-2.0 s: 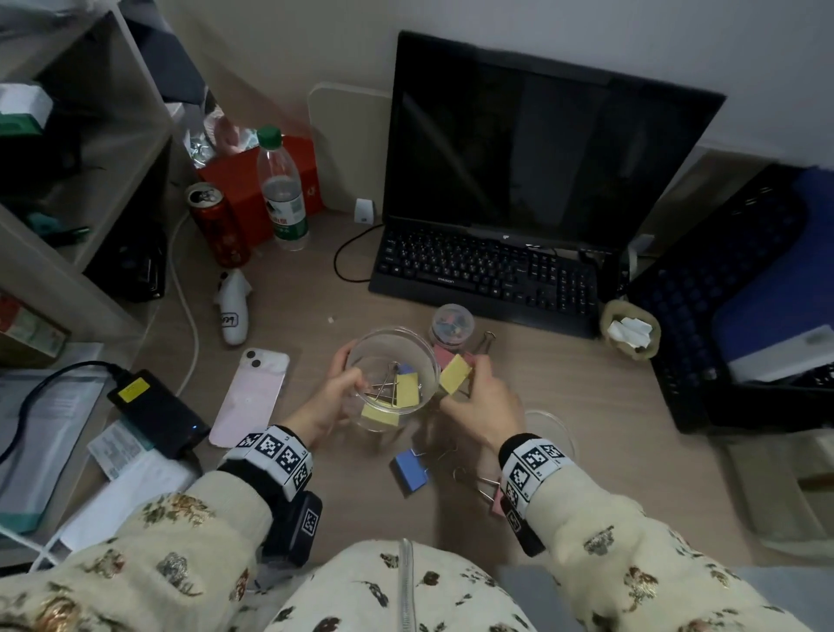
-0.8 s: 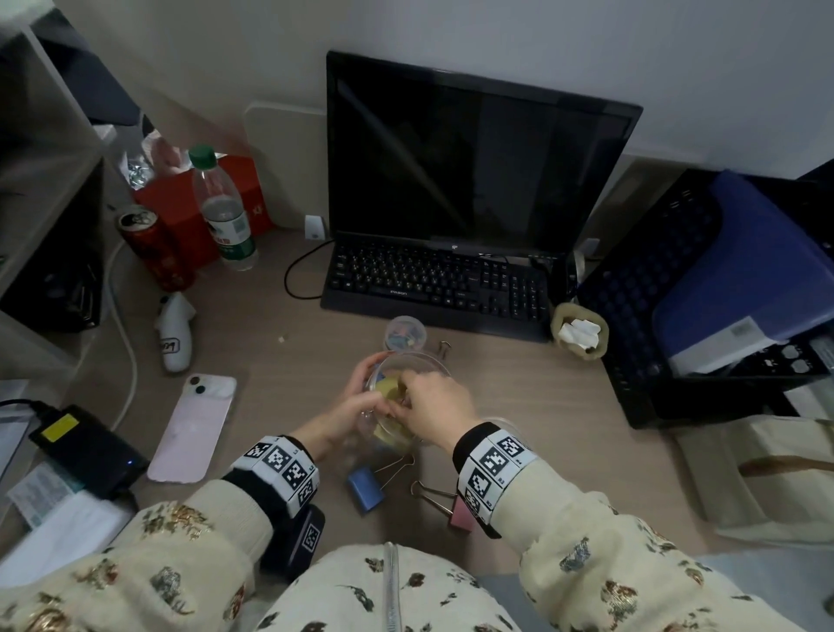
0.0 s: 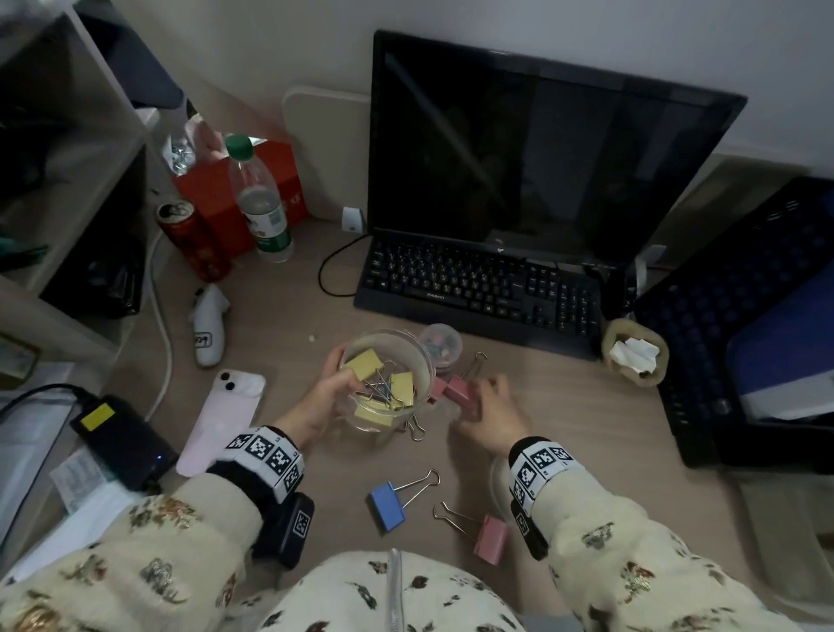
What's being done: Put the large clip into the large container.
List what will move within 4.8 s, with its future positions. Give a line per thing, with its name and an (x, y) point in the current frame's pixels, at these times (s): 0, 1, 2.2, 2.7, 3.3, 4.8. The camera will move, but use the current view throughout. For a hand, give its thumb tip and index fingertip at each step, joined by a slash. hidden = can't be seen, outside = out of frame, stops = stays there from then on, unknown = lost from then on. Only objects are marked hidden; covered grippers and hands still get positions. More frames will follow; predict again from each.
large clear plastic container: (383, 379) (402, 402) (378, 411) (393, 422) (403, 419) (397, 436)
yellow binder clip: (364, 365) (388, 386) (358, 399) (374, 406) (384, 402) (388, 409)
pink binder clip: (459, 390) (425, 377) (355, 420) (370, 429) (380, 425) hidden
pink binder clip: (489, 538) (489, 538) (489, 538) (486, 514) (501, 406) (389, 431)
left hand: (363, 389)/(368, 347) (393, 412)/(399, 364) (348, 427)/(363, 392) (361, 434)/(378, 403) (382, 435)/(394, 397) (379, 439)/(406, 392)
right hand: (453, 424)/(469, 389) (404, 384)/(418, 390) (482, 521)/(496, 496) (485, 521)/(494, 483) (488, 420)/(482, 387) (430, 421)/(419, 398)

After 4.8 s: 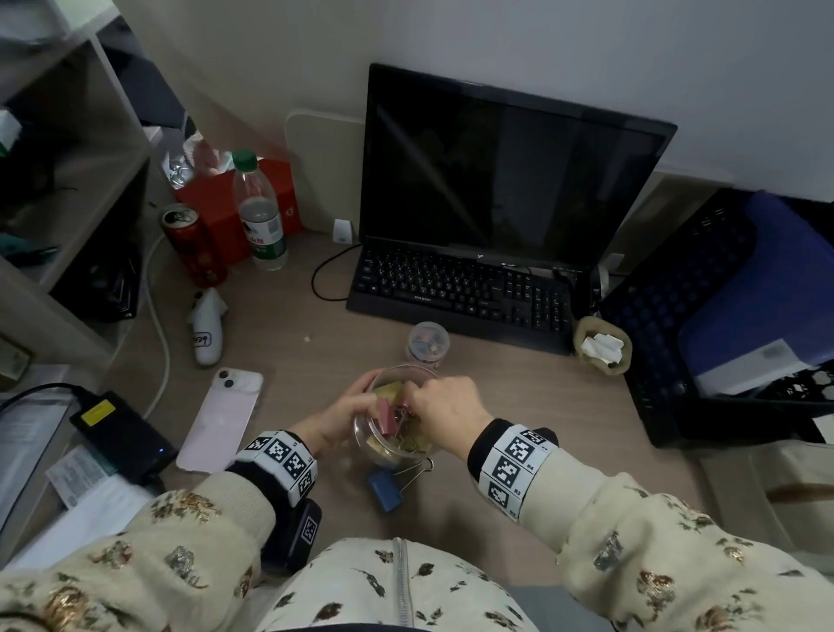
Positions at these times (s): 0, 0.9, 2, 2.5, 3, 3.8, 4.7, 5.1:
large clear plastic container: (396, 416) (361, 377) (382, 397) (399, 405) (399, 398) (324, 347) (352, 379) (352, 383)
yellow binder clip: (387, 391) (339, 363) (362, 379) (381, 382) (379, 378) (301, 339) (330, 362) (329, 367)
pink binder clip: hidden (345, 385) (367, 405) (382, 415) (383, 410) (310, 362) (337, 390) (335, 395)
pink binder clip: (387, 414) (368, 354) (391, 381) (410, 392) (409, 384) (328, 332) (358, 358) (357, 365)
pink binder clip: hidden (421, 375) (435, 379) (419, 421) (407, 427) (350, 357) (376, 383) (374, 388)
blue binder clip: hidden hidden hidden hidden hidden (388, 384) (402, 401) (408, 406)
left hand: (381, 415)/(401, 378) (334, 382)/(350, 357) (371, 405)/(377, 365) (378, 414)/(392, 367) (378, 406)/(391, 363) (305, 361)/(307, 329) (326, 387)/(342, 351) (323, 394)/(339, 355)
right hand: (425, 404)/(414, 384) (438, 398)/(423, 368) (419, 386)/(430, 365) (399, 425)/(423, 405) (404, 412)/(419, 403) (423, 406)/(430, 394) (421, 422)/(435, 403) (432, 429)/(443, 434)

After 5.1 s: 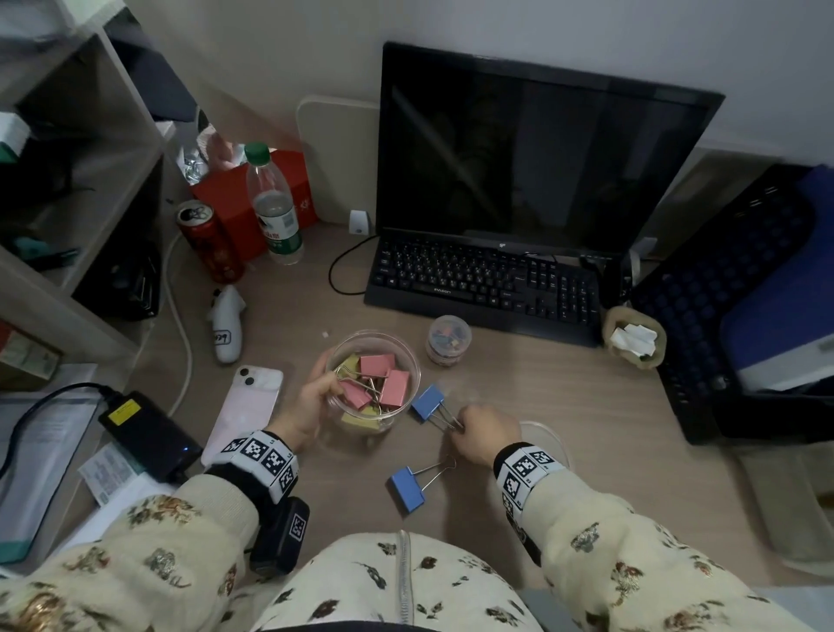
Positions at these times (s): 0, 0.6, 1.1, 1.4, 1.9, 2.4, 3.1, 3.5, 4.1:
large clear plastic container: (371, 382) (399, 403) (397, 402) (392, 405) (398, 403) (398, 406) (402, 403) (403, 408) (406, 413)
yellow binder clip: (348, 366) (381, 380) (380, 385) (378, 386) (380, 387) (380, 388) (383, 389) hidden hidden
pink binder clip: (354, 395) (381, 416) (353, 406) (353, 393) (366, 420) (382, 445) (388, 451) (387, 455) (402, 440)
pink binder clip: (377, 365) (406, 389) (390, 383) (394, 386) (402, 392) (412, 407) (421, 412) hidden hidden
pink binder clip: (394, 387) (419, 416) (401, 400) (404, 404) (410, 412) (427, 438) (436, 444) (439, 445) (426, 407)
blue binder clip: (429, 403) (420, 358) (395, 421) (396, 423) (395, 432) (402, 444) (407, 448) (413, 456) (420, 450)
blue binder clip: (407, 490) (407, 490) (407, 490) (407, 490) (407, 490) (408, 489) (414, 466) (402, 383) (385, 397)
left hand: (343, 394)/(358, 353) (382, 401)/(395, 368) (371, 406)/(384, 371) (376, 406)/(385, 372) (379, 408)/(381, 372) (370, 412)/(375, 376) (371, 384)/(382, 372) (374, 372)/(386, 368) (389, 406)/(390, 388)
right hand: (454, 426)/(465, 431) (462, 352)/(467, 370) (408, 379)/(413, 376) (389, 389)/(390, 364) (426, 377)/(434, 373) (444, 482)/(437, 456) (432, 426)/(458, 456) (427, 367)/(437, 399) (415, 392)/(430, 408)

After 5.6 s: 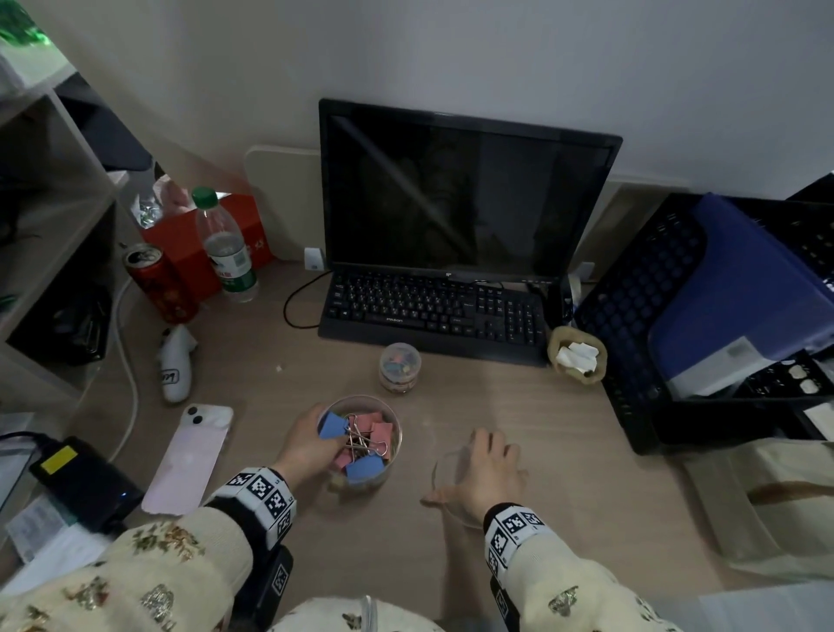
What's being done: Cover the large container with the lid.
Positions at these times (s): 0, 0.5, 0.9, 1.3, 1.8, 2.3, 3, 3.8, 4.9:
large clear plastic container: (358, 443) (359, 442) (395, 435) (393, 432) (394, 432) (392, 438) (392, 434) stops
clear round lid: (469, 482) (441, 467) (439, 425) (385, 423) (378, 430) (379, 429) (385, 398) (382, 390) (367, 386)
blue binder clip: (334, 425) (334, 425) (370, 420) (366, 429) hidden hidden hidden hidden hidden
left hand: (346, 438)/(343, 415) (345, 439)/(343, 416) (384, 433)/(374, 416) (357, 411)/(367, 424) (371, 386)/(380, 391) (388, 370)/(392, 348) (395, 399)/(398, 378) (396, 393)/(400, 367) (367, 395)/(389, 395)
right hand: (422, 500)/(475, 441) (441, 423)/(454, 431) (452, 400)/(446, 395) (381, 431)/(380, 391) (373, 467)/(369, 416) (410, 401)/(412, 371) (395, 403)/(401, 377) (395, 401)/(400, 373) (363, 398)/(376, 389)

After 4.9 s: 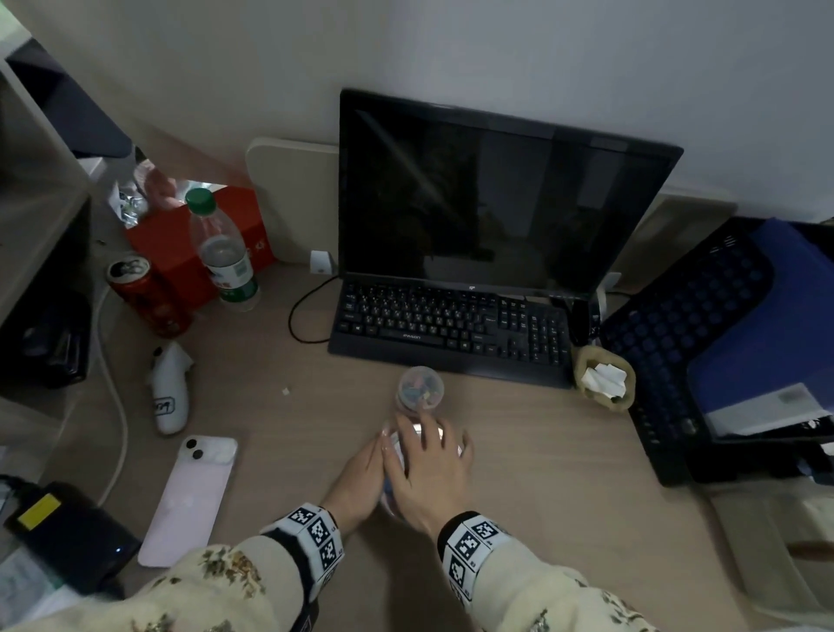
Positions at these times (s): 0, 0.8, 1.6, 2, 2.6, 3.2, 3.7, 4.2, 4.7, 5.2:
left hand: (388, 430)/(411, 428) (377, 444)/(387, 419) (424, 536)/(416, 434) (424, 506)/(420, 434) (421, 516)/(423, 452) (419, 497)/(424, 449) (431, 530)/(436, 462) (425, 530)/(416, 438) (422, 525)/(420, 441) (423, 534)/(426, 443)
right hand: (387, 441)/(397, 423) (380, 451)/(396, 412) (371, 491)/(375, 418) (364, 490)/(385, 424) (392, 524)/(375, 444) (373, 505)/(387, 434) (411, 537)/(384, 437) (406, 534)/(385, 434) (405, 534)/(394, 426) (405, 540)/(397, 430)

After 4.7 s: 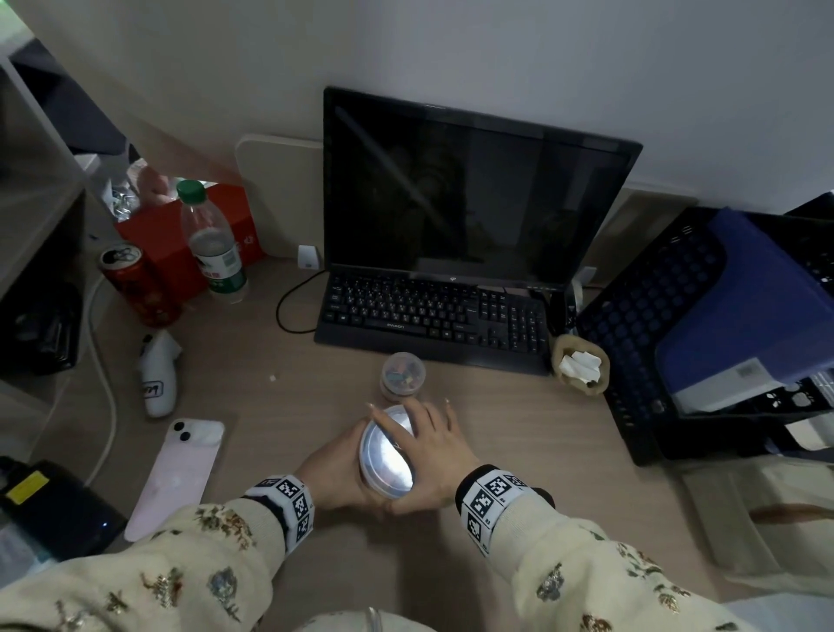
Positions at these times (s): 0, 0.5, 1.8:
large clear plastic container: (396, 456) (399, 457) (455, 374)
clear round lid: (399, 451) (401, 452) (458, 368)
left hand: (403, 497)/(401, 418) (404, 505)/(407, 420) (415, 409)/(408, 361)
right hand: (386, 507)/(376, 404) (386, 512)/(379, 408) (434, 410)/(450, 331)

